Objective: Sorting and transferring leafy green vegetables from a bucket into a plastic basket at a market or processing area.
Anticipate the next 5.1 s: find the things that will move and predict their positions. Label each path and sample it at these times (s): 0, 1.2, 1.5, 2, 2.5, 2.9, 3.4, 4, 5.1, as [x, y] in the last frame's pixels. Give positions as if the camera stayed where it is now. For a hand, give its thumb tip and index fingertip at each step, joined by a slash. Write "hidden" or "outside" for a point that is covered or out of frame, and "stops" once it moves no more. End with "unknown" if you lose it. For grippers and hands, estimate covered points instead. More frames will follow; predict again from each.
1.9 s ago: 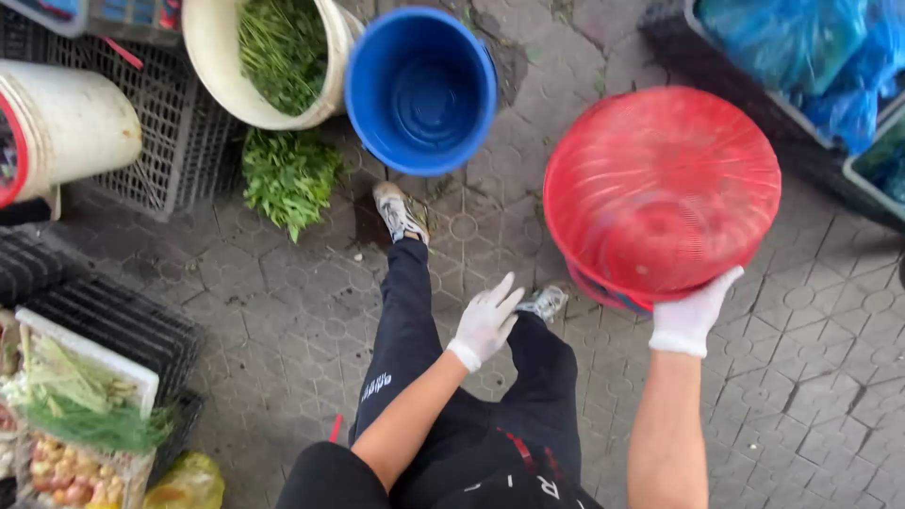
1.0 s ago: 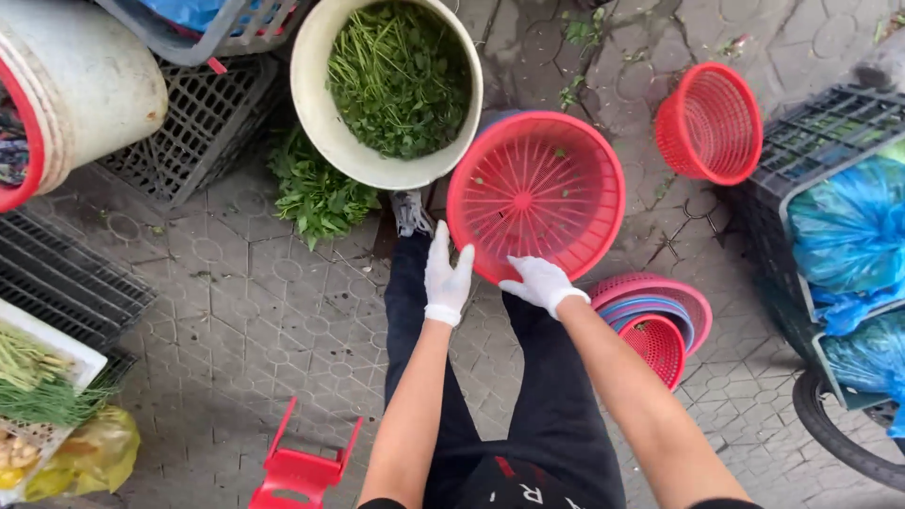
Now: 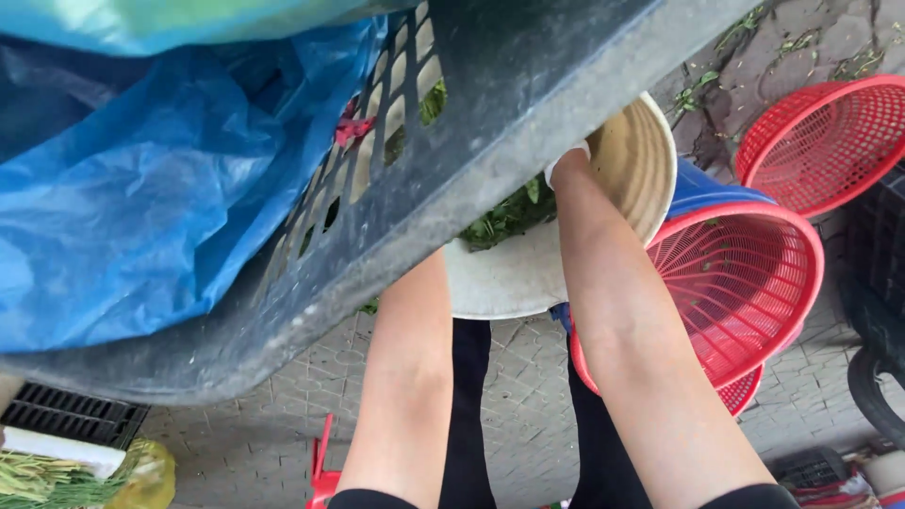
round red slotted colander: [707, 294] [707, 294] [707, 294] [707, 294] [662, 266] [688, 294] stops
large bunch of watercress: [506, 212] [629, 262] [760, 327] [698, 303] [736, 324] [736, 324] [736, 324] [668, 266] [670, 268]
left hand: [400, 79]/[405, 96] [538, 320]/[493, 226] [716, 388]/[686, 335] [619, 280]/[568, 246] [545, 273]/[531, 256] [611, 320]/[573, 298] [631, 289]/[602, 249] [660, 265]/[608, 219] [656, 298]/[620, 250]
right hand: [488, 83]/[523, 76] [604, 259]/[620, 209] [692, 287]/[715, 250] [696, 319]/[731, 274] [744, 299]/[756, 283] [808, 232]/[861, 178] [839, 427]/[823, 423] [706, 248]/[727, 225] [666, 313]/[707, 265]

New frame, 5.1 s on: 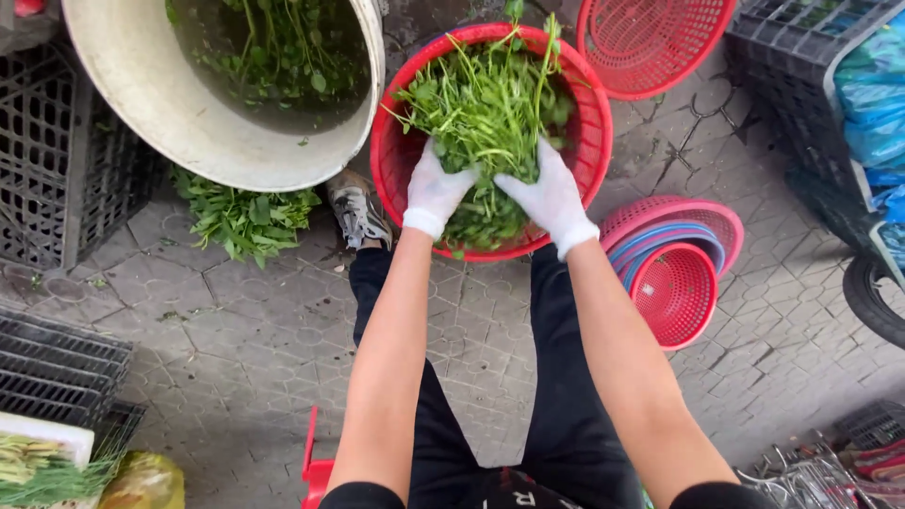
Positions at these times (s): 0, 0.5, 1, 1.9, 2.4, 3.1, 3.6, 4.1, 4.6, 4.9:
large bunch of watercress: [485, 134] [498, 149] [482, 152] stops
small handful of watercress: [269, 49] [269, 49] [269, 49] [296, 10] outside [260, 94] hidden hidden hidden hidden
left hand: [482, 168]/[448, 134] [476, 159]/[453, 152] [349, 192]/[329, 164] [305, 55]/[313, 40] outside/[282, 12] [317, 88]/[308, 73] [519, 211]/[470, 169] outside outside outside
right hand: [489, 177]/[526, 128] [548, 165]/[571, 167] [518, 205]/[540, 140] [283, 9]/[278, 3] [503, 172]/[509, 125] [520, 207]/[524, 167] [602, 245]/[625, 208] outside unknown

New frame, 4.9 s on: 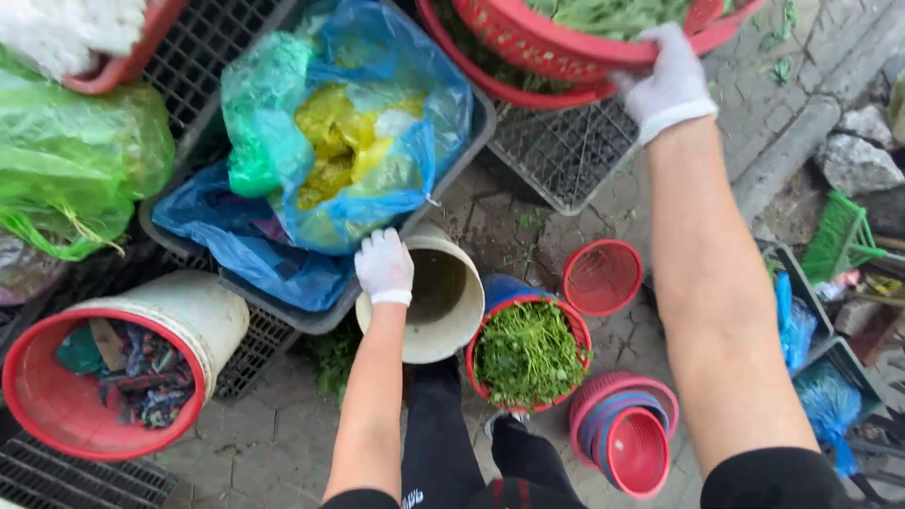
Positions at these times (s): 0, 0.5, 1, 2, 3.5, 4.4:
large red basket with broken rim: [594, 21] [759, 200] [549, 373] [551, 367] [586, 385] [716, 386]
large bunch of broad-leaf greens: [608, 14] [608, 14] [608, 14] [532, 353] [569, 388] [569, 388]
left hand: [402, 244]/[394, 243] [447, 278]/[403, 249] [461, 406]/[441, 377] [537, 380]/[508, 359] [462, 287]/[430, 267] [544, 376]/[510, 350]
right hand: [642, 38]/[654, 37] [777, 380]/[789, 371] [595, 444]/[603, 426] [554, 400]/[565, 378] [566, 480]/[552, 478] [691, 497]/[692, 487]

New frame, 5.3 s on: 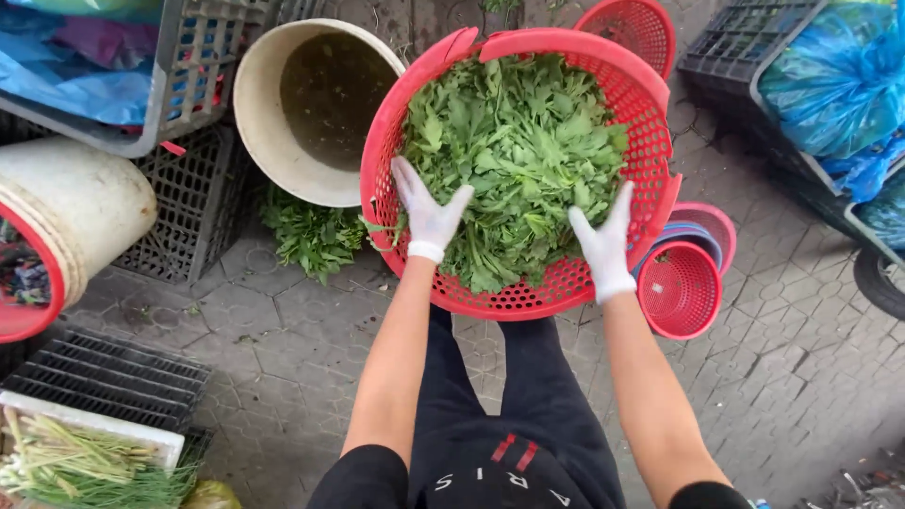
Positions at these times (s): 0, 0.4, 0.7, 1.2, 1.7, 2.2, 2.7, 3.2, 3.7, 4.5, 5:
large bunch of broad-leaf greens: [512, 170] [522, 163] [575, 175] [530, 209] [378, 172] [407, 112] [324, 94] [369, 88] [314, 95] stops
small bunch of broad-leaf greens: hidden hidden hidden hidden hidden [269, 149] [269, 149] [269, 149] [269, 149] [493, 139] [532, 183]
left hand: [473, 192]/[402, 156] [520, 205]/[478, 186] [580, 244]/[526, 204] [494, 280]/[480, 256] [287, 137]/[303, 130] [362, 128]/[371, 135] [339, 178]/[325, 155] [392, 182]/[397, 168] [311, 120]/[312, 105] [508, 135]/[518, 73] [483, 184]/[458, 120]
right hand: [571, 214]/[628, 182] [549, 206]/[570, 180] [601, 235]/[623, 199] [509, 289]/[566, 222] [236, 136]/[302, 104] [308, 50]/[314, 31] [234, 151]/[213, 144] [333, 128]/[328, 106] [486, 127]/[498, 72] [517, 217]/[545, 186] [551, 210]/[573, 169]

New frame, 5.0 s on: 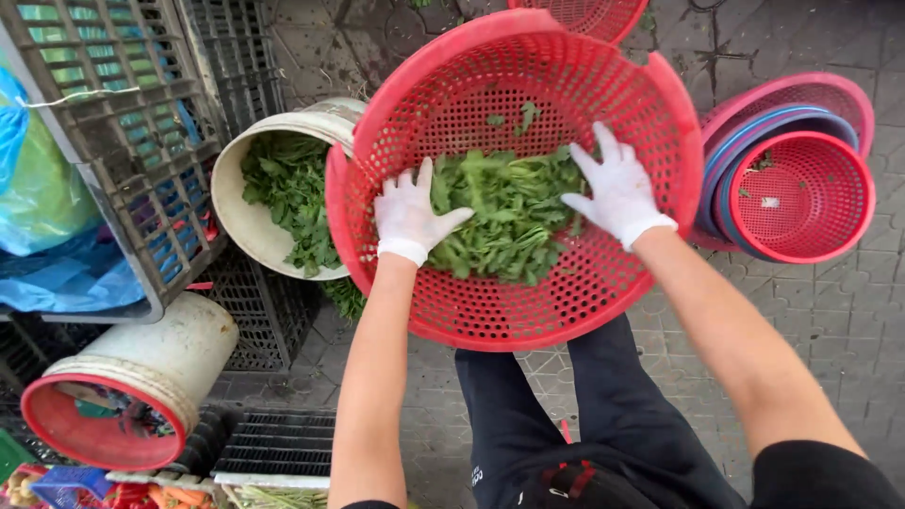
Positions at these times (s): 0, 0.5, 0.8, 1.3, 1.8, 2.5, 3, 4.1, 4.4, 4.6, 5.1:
large red basket with broken rim: [513, 181] [513, 181] [513, 181] [513, 181] [513, 181] [513, 181] [541, 188] [876, 139] [888, 104] stops
small bunch of broad-leaf greens: [502, 212] [476, 243] [466, 219] [409, 298] [200, 255] hidden hidden hidden hidden hidden hidden
few loose green sprigs: hidden hidden hidden [495, 174] [495, 174] [481, 203] [515, 240] hidden hidden hidden hidden
left hand: [472, 215]/[427, 161] [475, 239]/[442, 210] [482, 236]/[458, 211] [469, 321]/[438, 271] [245, 227]/[235, 211] [381, 322]/[365, 293] [442, 327]/[433, 311] [519, 270]/[518, 246] [362, 295]/[352, 286] [391, 262]/[374, 242] [323, 265]/[316, 254]
right hand: [568, 202]/[574, 148] [489, 251]/[532, 216] [482, 227]/[514, 208] [517, 286]/[536, 256] [262, 243]/[309, 190] [494, 208]/[488, 195] [516, 265]/[514, 257] [741, 277]/[765, 284] [634, 166]/[656, 117] [419, 154]/[403, 128] [299, 188]/[308, 183]

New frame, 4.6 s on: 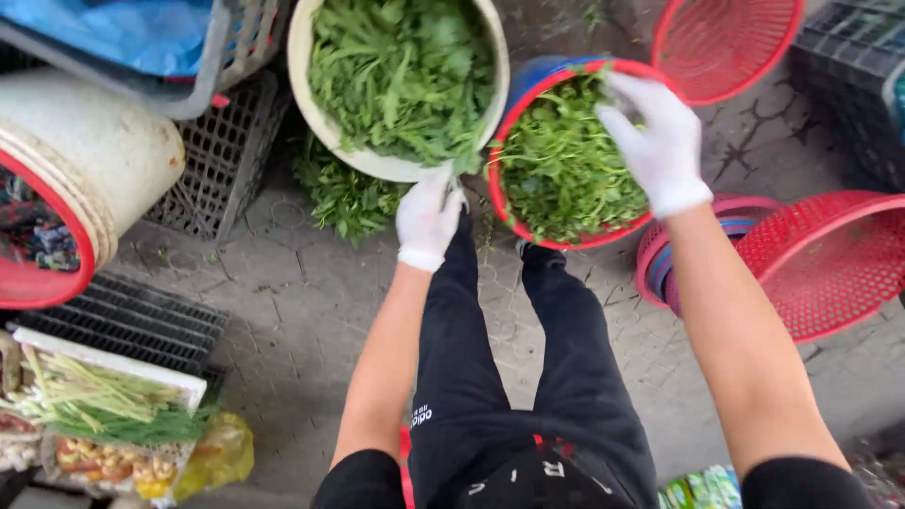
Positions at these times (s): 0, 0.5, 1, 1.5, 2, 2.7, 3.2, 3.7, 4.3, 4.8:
left hand: [456, 193]/[451, 163] [392, 159]/[386, 142] [374, 125]/[377, 116] [436, 145]/[409, 111] [428, 96]/[345, 53] [351, 109]/[318, 81] [374, 73]/[364, 53] [369, 112]/[365, 109] [399, 220]/[393, 231] [374, 182]/[355, 191]
right hand: [603, 111]/[608, 75] [393, 53]/[403, 53] outside [392, 33]/[383, 17] [440, 48]/[436, 30] [509, 66]/[509, 40] [445, 45]/[442, 49] [364, 112]/[377, 54] [422, 104]/[430, 70] [402, 128]/[410, 125]

